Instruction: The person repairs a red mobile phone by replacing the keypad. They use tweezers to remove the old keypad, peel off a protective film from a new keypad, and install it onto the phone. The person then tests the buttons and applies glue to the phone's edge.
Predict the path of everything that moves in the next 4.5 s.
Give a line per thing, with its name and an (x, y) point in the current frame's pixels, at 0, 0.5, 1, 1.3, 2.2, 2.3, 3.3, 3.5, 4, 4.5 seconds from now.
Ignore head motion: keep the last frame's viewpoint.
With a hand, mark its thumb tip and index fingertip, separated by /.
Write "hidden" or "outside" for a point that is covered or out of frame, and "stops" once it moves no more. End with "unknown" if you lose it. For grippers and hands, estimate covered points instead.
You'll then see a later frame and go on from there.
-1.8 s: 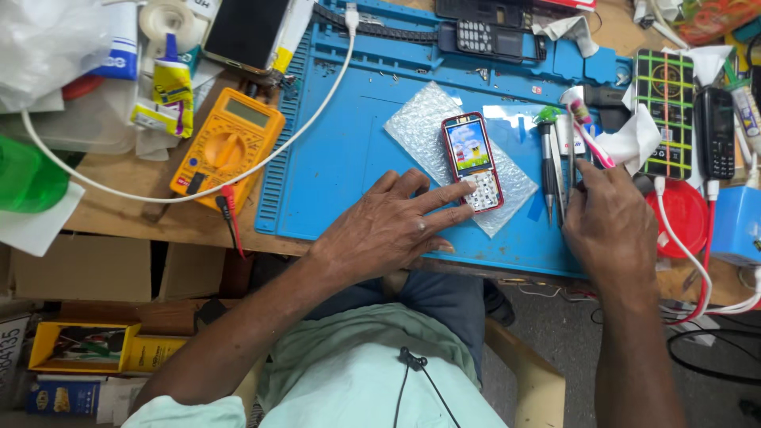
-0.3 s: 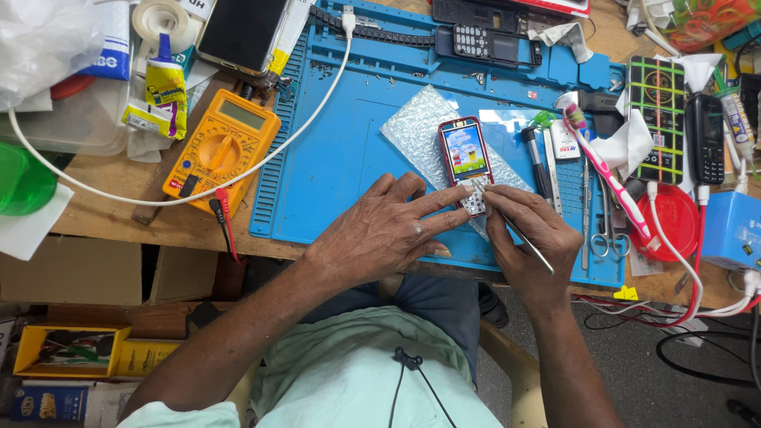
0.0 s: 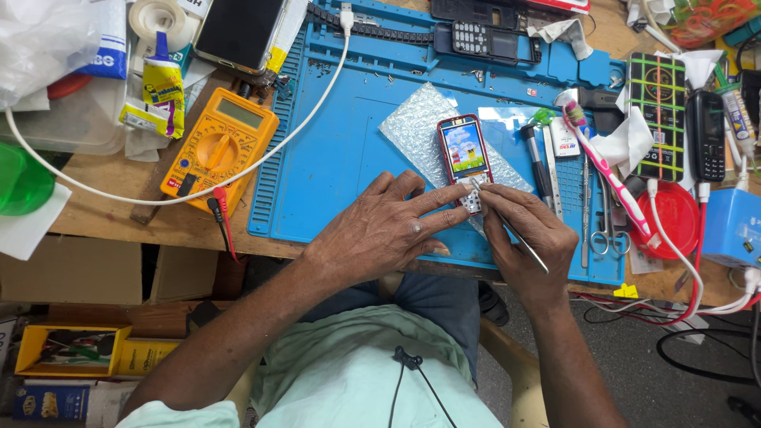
metal tweezers: (515, 232) (558, 194) (558, 193) (553, 185) (549, 175) (542, 173) (539, 171) stops
right hand: (487, 207)/(487, 190) (529, 180)/(529, 175) (526, 184)/(538, 172) (521, 178)/(533, 162) (518, 172)/(533, 165) (516, 172)/(534, 164) (519, 169)/(535, 167) (519, 171)/(538, 161) (519, 168)/(544, 152) (519, 164)/(546, 149)

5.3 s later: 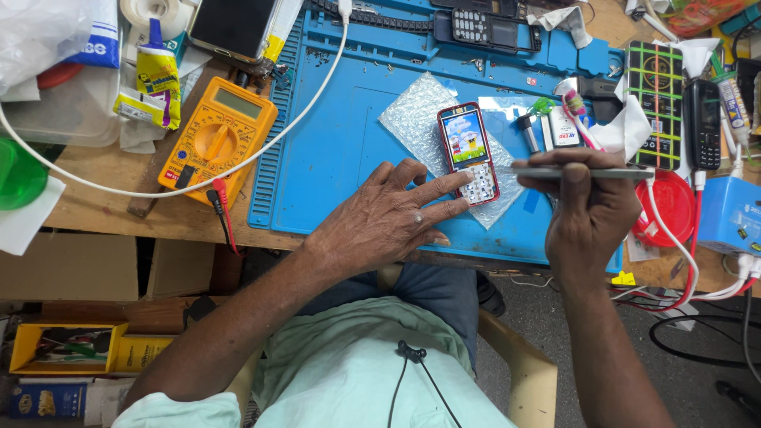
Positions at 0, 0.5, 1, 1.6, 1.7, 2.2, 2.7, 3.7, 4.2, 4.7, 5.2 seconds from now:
red keypad mobile phone: (468, 155) (468, 155) (468, 155) (468, 155) (468, 155) (471, 151) (468, 151) outside outside stops
metal tweezers: (575, 172) (545, 169) (545, 164) (551, 181) (564, 180) (564, 188) hidden hidden hidden hidden hidden
left hand: (443, 244)/(466, 201) (443, 245)/(468, 200) (443, 244)/(468, 199) (443, 245)/(468, 199) (443, 244)/(468, 199) (443, 240)/(467, 198) (444, 240)/(468, 199) (514, 13)/outside (501, 24)/(498, 10) stops
right hand: (575, 163)/(559, 162) (541, 158)/(534, 156) (542, 152)/(533, 153) (546, 169)/(542, 166) (560, 166)/(559, 160) (531, 171)/(543, 151) (479, 178)/(495, 159) (529, 27)/(529, 3) (517, 38)/(512, 17) (514, 38)/(508, 19) (505, 46)/(507, 22)

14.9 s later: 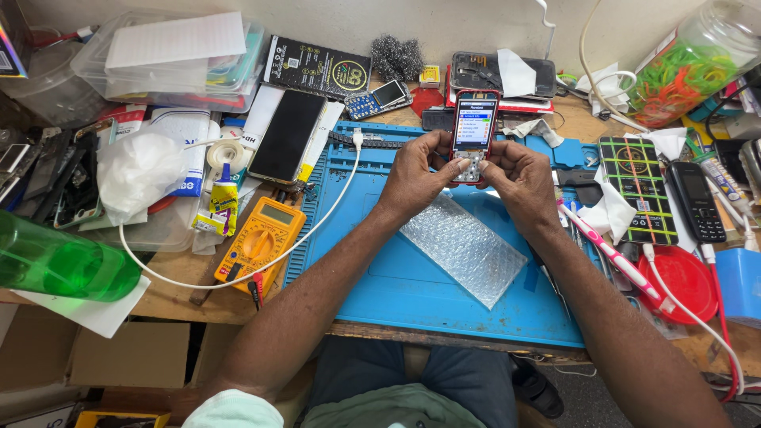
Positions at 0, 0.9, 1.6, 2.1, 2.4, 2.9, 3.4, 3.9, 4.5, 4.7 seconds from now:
left hand: (468, 162)/(464, 147) (468, 157)/(465, 142) (465, 162)/(462, 157) (463, 168)/(463, 157) (464, 170)/(462, 159) (464, 171)/(461, 163) stops

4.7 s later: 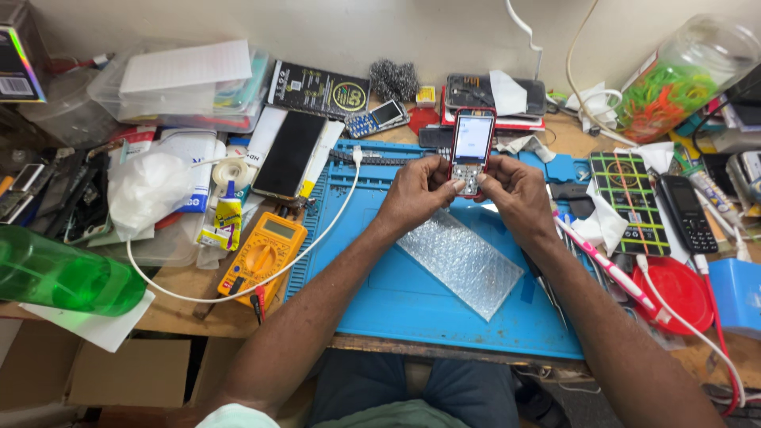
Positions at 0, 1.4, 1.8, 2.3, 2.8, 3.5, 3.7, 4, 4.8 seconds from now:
left hand: (463, 181)/(454, 181) (460, 175)/(457, 166) stops

